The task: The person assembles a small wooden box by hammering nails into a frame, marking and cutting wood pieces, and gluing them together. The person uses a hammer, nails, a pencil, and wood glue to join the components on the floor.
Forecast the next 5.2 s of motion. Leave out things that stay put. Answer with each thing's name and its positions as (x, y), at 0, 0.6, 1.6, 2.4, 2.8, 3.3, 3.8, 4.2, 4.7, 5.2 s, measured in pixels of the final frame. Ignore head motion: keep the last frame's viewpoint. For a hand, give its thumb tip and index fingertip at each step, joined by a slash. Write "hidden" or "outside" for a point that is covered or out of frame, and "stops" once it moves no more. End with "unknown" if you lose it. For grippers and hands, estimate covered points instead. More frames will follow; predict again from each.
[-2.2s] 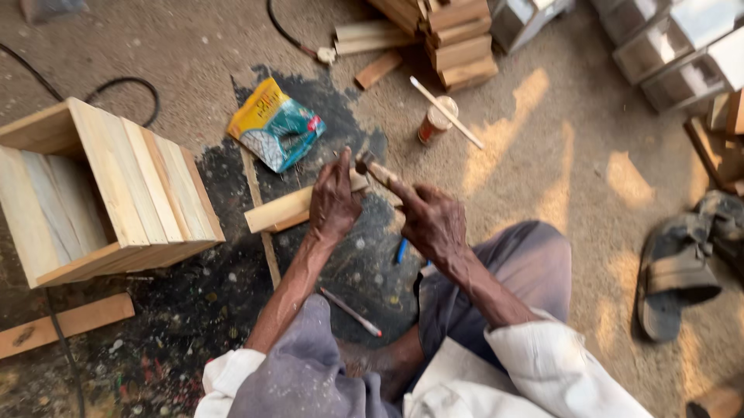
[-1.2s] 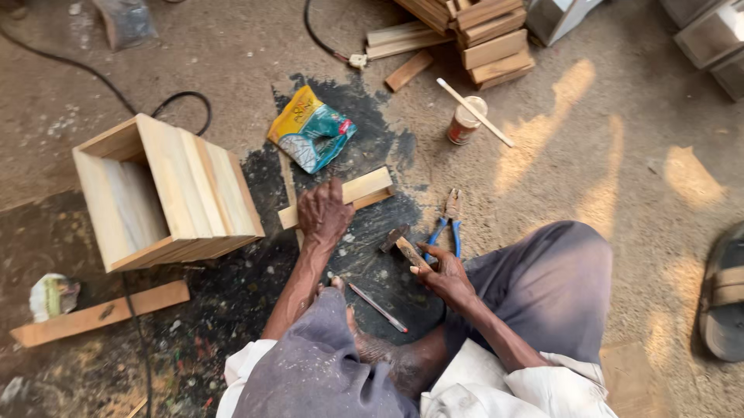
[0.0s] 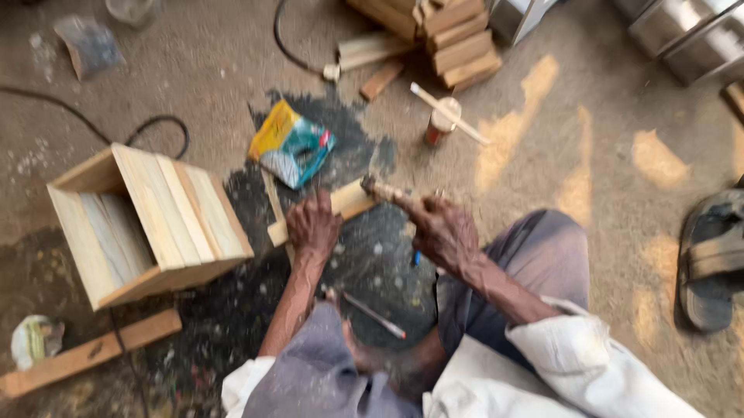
wooden-handled hammer: (393, 195) (436, 223) (386, 187) (427, 220) (425, 203) (406, 187) (382, 183) (384, 184) (356, 199) (308, 212)
small rectangular wooden frame: (325, 210) (348, 230) (343, 231) (344, 230) (345, 230) (346, 230) (346, 230) (344, 230) (361, 229) (365, 229)
left hand: (336, 215)/(323, 204) (355, 206)/(345, 198) (373, 229)/(342, 198) (370, 226)/(343, 194) (370, 228)/(343, 195) (372, 228)/(345, 196) (374, 227)/(345, 196) (373, 225)/(344, 194) (392, 235)/(369, 200) (388, 229)/(368, 196)
right hand: (421, 219)/(400, 192) (434, 242)/(442, 214) (406, 209)/(390, 186) (421, 240)/(429, 231) (426, 226)/(433, 200) (407, 206)/(415, 179) (402, 200)/(388, 175) (411, 200)/(390, 175) (386, 217)/(371, 193) (344, 228)/(319, 210)

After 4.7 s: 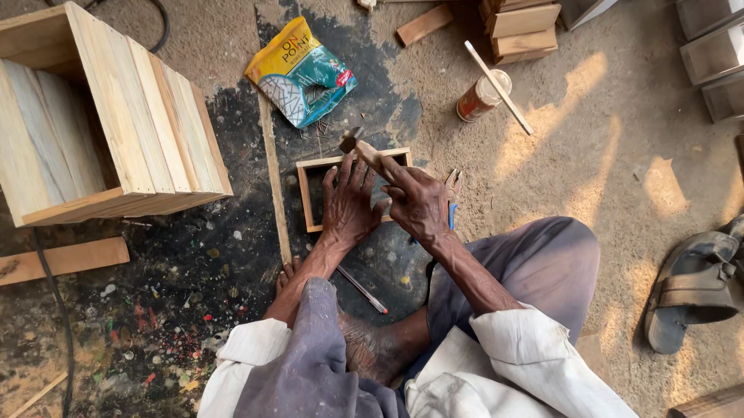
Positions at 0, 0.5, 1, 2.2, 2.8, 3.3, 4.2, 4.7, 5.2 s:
wooden-handled hammer: (370, 157) (313, 160) (377, 140) (465, 200) (465, 200) (455, 184) (399, 178) (453, 176) (448, 202)
small rectangular wooden frame: (355, 189) (360, 191) (353, 190) (346, 188) (345, 186) (331, 178) (366, 195) (360, 182) (330, 183)
left hand: (385, 203)/(370, 160) (384, 196)/(372, 156) (371, 191)/(350, 147) (293, 156)/(290, 153) (300, 176)/(282, 165) (291, 146)/(270, 118) (367, 177)/(355, 155) (334, 163)/(321, 143) (278, 152)/(282, 161)
right hand: (390, 184)/(382, 154) (342, 186)/(320, 159) (391, 180)/(383, 147) (401, 222)/(392, 194) (400, 211)/(401, 176) (438, 201)/(465, 168) (426, 210)/(412, 179) (459, 206)/(473, 179) (443, 219)/(455, 197)

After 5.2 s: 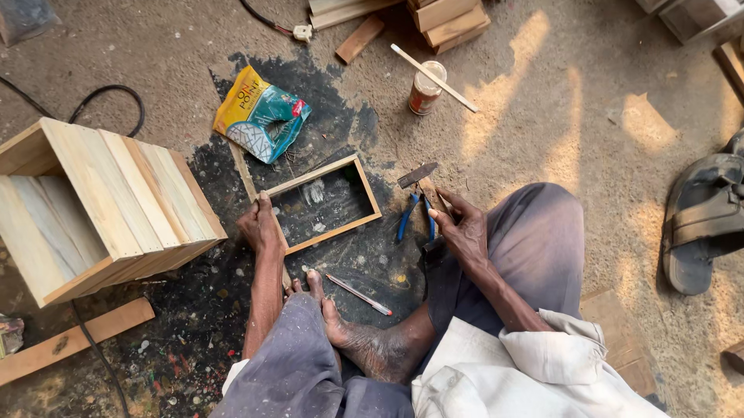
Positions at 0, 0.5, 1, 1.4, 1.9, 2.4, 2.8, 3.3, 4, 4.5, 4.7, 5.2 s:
wooden-handled hammer: (430, 194) (422, 187) (410, 171) (427, 171) (406, 152) (384, 155) (393, 161) (422, 206) (391, 227) (390, 235) stops
small rectangular wooden frame: (321, 204) (320, 207) (322, 209) (319, 195) (320, 194) (321, 201) (322, 199) (315, 190) (305, 191) (325, 204) (336, 208) (339, 207)
left hand: (265, 189)/(272, 196) (353, 200)/(322, 168) (324, 197)/(297, 169) (294, 182)/(295, 176) (329, 202)/(314, 187) (333, 202)/(316, 176) (326, 204)/(317, 191) (325, 195)/(315, 172) (233, 217)/(231, 209) (264, 233)/(276, 222) (283, 250)/(284, 229) (285, 240)/(298, 232)
right hand: (431, 211)/(439, 187) (421, 209)/(431, 178) (420, 200)/(429, 166) (433, 200)/(445, 161) (429, 187)/(425, 160) (416, 184)/(400, 159) (414, 191)/(410, 165) (419, 227)/(428, 197) (390, 236)/(397, 214) (381, 189)/(378, 174) (393, 195)/(391, 179) (394, 187)/(396, 178)

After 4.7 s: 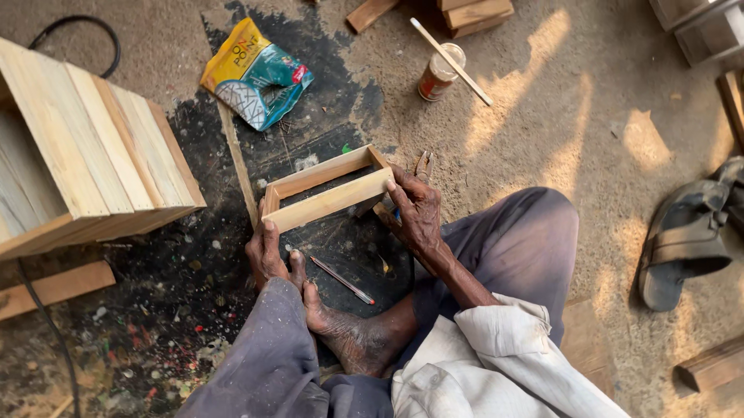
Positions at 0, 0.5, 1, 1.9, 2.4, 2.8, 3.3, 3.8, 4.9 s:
small rectangular wooden frame: (328, 188) (327, 187) (331, 190) (330, 178) (330, 178) (327, 178) (328, 180) (236, 226) (174, 252)
tall stack of wooden frames: (76, 147) (76, 147) (76, 147) (76, 147) (46, 139) (40, 117) stops
left hand: (267, 226)/(268, 203) (269, 216)/(283, 209) (288, 220)/(262, 195) (232, 209)/(165, 225) (204, 195)/(124, 217) (189, 181)/(112, 200) (248, 197)/(184, 181) (302, 255)/(244, 212) (228, 230)/(148, 234)
right hand: (389, 182)/(388, 165) (391, 174)/(393, 164) (393, 181)/(394, 156) (382, 205)/(380, 179) (383, 208)/(380, 181) (382, 209)/(378, 181) (386, 199)/(381, 181) (309, 212)/(298, 206) (369, 218)/(359, 194)

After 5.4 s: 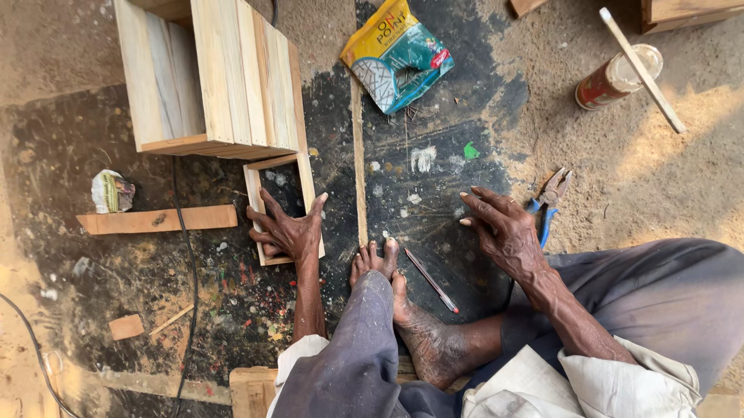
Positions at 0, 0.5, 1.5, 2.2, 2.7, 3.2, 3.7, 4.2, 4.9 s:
left hand: (327, 198)/(261, 187) (329, 193)/(257, 178) (381, 237)/(328, 224) (384, 234)/(342, 226) (376, 230)/(346, 227) (372, 223)/(350, 228) (378, 235)/(358, 229) (340, 180)/(331, 151) outside
right hand: (467, 221)/(465, 194) (478, 209)/(478, 183) (498, 185)/(505, 158) (471, 193)/(478, 161) (466, 198)/(468, 169) (476, 209)/(468, 176) (462, 203)/(464, 175) (470, 159)/(457, 146) (473, 176)/(465, 158)

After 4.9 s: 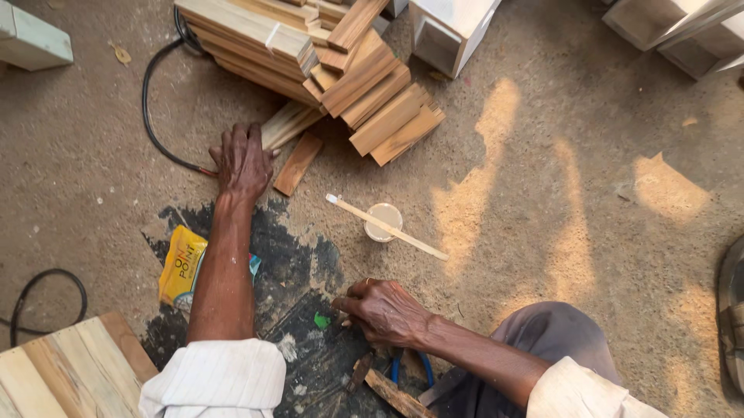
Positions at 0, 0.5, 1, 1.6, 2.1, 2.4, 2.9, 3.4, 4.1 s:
pair of long pale wood strips: (288, 123) (273, 155) (294, 308) (316, 297) (317, 305) (318, 321) (329, 331) (323, 307) (336, 341)
short brown wood pieces: (357, 22) (357, 22) (357, 22) (357, 22) (357, 22) (357, 22) hidden hidden (317, 334)
left hand: (282, 145)/(260, 117) (259, 197)/(240, 197) (299, 349)/(293, 320) (329, 337)/(315, 310) (336, 341)/(316, 310) (241, 195)/(230, 170) unknown
right hand: (350, 316)/(334, 303) (344, 310)/(331, 296) (314, 349)/(293, 283) (321, 318)/(312, 288) (323, 322)/(311, 292) (316, 330)/(308, 300) (328, 347)/(317, 317) (325, 318)/(316, 284) (338, 330)/(347, 276)

